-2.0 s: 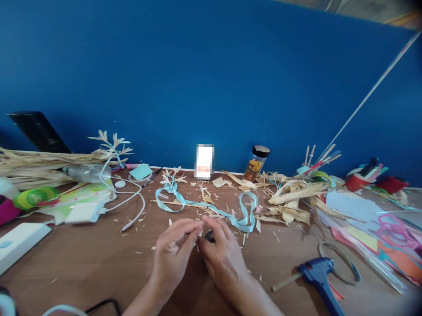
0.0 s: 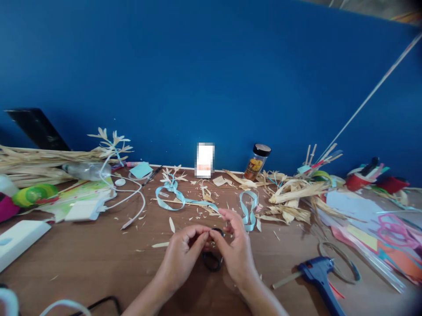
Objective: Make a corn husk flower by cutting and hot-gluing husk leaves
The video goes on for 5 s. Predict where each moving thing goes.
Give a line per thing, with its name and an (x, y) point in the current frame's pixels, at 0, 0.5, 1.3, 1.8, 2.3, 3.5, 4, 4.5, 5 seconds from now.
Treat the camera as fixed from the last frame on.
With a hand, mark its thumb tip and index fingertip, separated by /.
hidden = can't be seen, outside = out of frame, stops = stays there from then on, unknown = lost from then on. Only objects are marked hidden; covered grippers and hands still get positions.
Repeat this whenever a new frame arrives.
left hand: (209, 234)/(214, 234) (205, 232)/(209, 237) (207, 231)/(204, 236) (203, 230)/(199, 247) (203, 234)/(200, 258) (209, 238)/(215, 233) (208, 233)/(210, 234) (206, 234)/(205, 235) (202, 238)/(205, 236)
right hand: (216, 231)/(219, 212) (216, 231)/(219, 212) (214, 231)/(213, 234) (206, 241)/(201, 236) (203, 244)/(202, 255) (210, 231)/(213, 241) (213, 230)/(213, 236) (211, 233)/(207, 234) (216, 233)/(212, 237)

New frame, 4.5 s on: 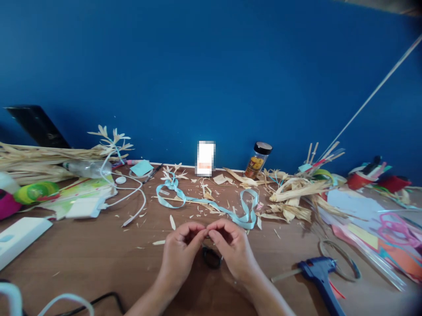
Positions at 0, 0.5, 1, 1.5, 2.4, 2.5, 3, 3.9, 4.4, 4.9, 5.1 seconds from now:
left hand: (207, 231)/(206, 232) (203, 235)/(206, 233) (208, 237)/(211, 234) (210, 234)/(206, 239) (213, 240)/(211, 230) (213, 240)/(216, 234) (213, 242)/(216, 245) (190, 215)/(195, 225) (174, 248)/(177, 246) (175, 227)/(181, 209) (176, 246)/(179, 222)
right hand: (211, 231)/(208, 232) (217, 230)/(213, 235) (209, 233)/(211, 239) (212, 232)/(217, 227) (210, 232)/(214, 231) (210, 233)/(214, 231) (213, 245)/(214, 234) (216, 249)/(215, 225) outside outside (233, 260)/(225, 257)

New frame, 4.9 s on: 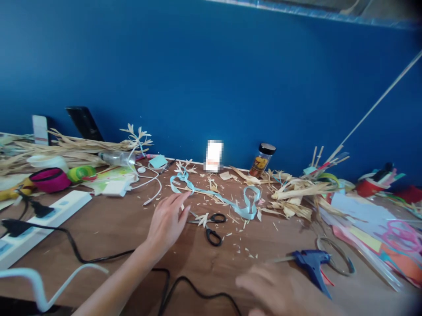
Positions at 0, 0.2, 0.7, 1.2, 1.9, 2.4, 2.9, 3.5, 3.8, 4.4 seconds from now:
corn husk flower piece: (202, 219) (202, 219) (202, 219) (201, 208) (201, 223) (200, 242) (176, 220) (188, 223) (203, 212) (214, 198)
left hand: (186, 205)/(192, 193) (186, 220)/(189, 202) (164, 278)/(168, 248) (163, 278)/(170, 254) (203, 236)/(206, 230) (202, 251)/(201, 260) (181, 237)/(181, 237) (191, 233)/(189, 235) (207, 222)/(204, 223) (216, 207)/(215, 207)
right hand: (249, 296)/(233, 277) (231, 234)/(225, 232) (212, 212)/(207, 213) (210, 210)/(208, 211) (200, 237)/(211, 231) (200, 266)/(206, 257) (230, 280)/(225, 274) (253, 283)/outside (299, 266)/(302, 294) (319, 282)/(319, 287)

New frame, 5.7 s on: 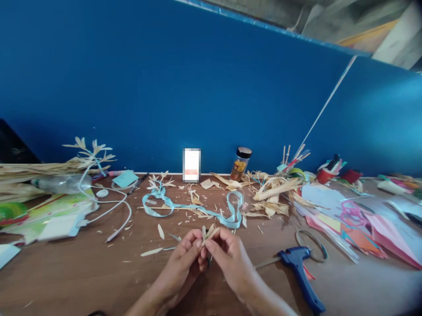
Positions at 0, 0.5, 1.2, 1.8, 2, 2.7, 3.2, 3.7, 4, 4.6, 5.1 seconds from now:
corn husk flower piece: (207, 235) (210, 238) (210, 237) (211, 238) (214, 236) (204, 232) (202, 229) (201, 227) (200, 227) (178, 245) (153, 262)
blue hot glue gun: (297, 262) (297, 262) (297, 262) (297, 262) (297, 262) (297, 262) (297, 261) (308, 255) (293, 245) (227, 258) (215, 268)
left hand: (202, 239)/(204, 244) (209, 246)/(208, 245) (210, 246)/(209, 256) (212, 246)/(211, 257) (212, 244)/(213, 249) (206, 240)/(205, 244) (205, 241)/(202, 240) (204, 238)/(201, 240) (204, 237)/(201, 238) (180, 255)/(180, 258) (161, 273)/(159, 276)
right hand: (207, 240)/(206, 246) (213, 243)/(213, 250) (214, 243)/(214, 251) (214, 242)/(212, 251) (216, 239)/(214, 248) (274, 251)/(268, 245) (302, 278)/(306, 274) (313, 277)/(317, 271) (304, 273)/(305, 265) (245, 275)/(241, 272) (233, 283)/(228, 280)

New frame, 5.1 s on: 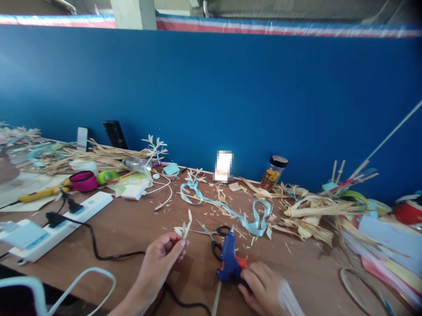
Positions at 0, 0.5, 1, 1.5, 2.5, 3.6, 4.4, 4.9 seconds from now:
corn husk flower piece: (183, 231) (180, 234) (198, 212) (195, 211) (161, 225) (200, 220) stops
blue hot glue gun: (231, 260) (227, 258) (230, 249) (230, 247) (209, 238) stops
small cut husk leaf: (190, 215) (190, 215) hidden hidden (188, 212) (206, 219) (206, 222) (207, 223)
left hand: (187, 240)/(185, 243) (183, 245)/(180, 246) (203, 220)/(201, 223) (199, 220)/(198, 222) (163, 231)/(164, 234) (201, 228)/(206, 229) (201, 230)/(203, 234) (201, 233)/(202, 235)
right hand: (246, 280)/(242, 277) (241, 278)/(237, 272) (237, 283)/(235, 265) (239, 283)/(238, 259) (190, 212)/(191, 212) (203, 223)/(205, 226) (203, 225)/(204, 227) (203, 226)/(204, 226)

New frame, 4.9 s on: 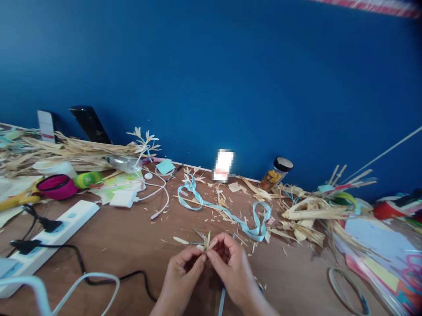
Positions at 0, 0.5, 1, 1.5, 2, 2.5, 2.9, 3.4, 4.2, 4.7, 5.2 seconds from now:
corn husk flower piece: (205, 243) (206, 244) (206, 243) (209, 245) (197, 244) (150, 248) (147, 248) (166, 250) (157, 251) (180, 244) (200, 247)
blue hot glue gun: (223, 281) (223, 281) (223, 281) (223, 281) (223, 281) (223, 281) (218, 262) (230, 270) (236, 266) (272, 264) (296, 278)
small cut husk leaf: (213, 244) (214, 244) (214, 245) (218, 248) (206, 248) (161, 248) (156, 249) (174, 252) (165, 252) (186, 244) (205, 249)
left hand: (208, 256)/(209, 258) (208, 256)/(211, 255) (211, 255)/(213, 257) (212, 258)/(214, 259) (199, 256)/(200, 257) (150, 262)/(151, 258) (146, 261)/(148, 257) (167, 262)/(169, 260) (157, 263)/(158, 260) (180, 256)/(181, 254) (202, 263)/(199, 259)
right hand: (209, 250)/(210, 250) (212, 248)/(212, 252) (213, 248)/(213, 252) (216, 250)/(216, 255) (216, 263)/(216, 264) (195, 295)/(190, 290) (220, 283)/(216, 278) (244, 293)/(242, 273) (247, 282)/(245, 264) (283, 284)/(282, 264) (306, 302)/(307, 285)

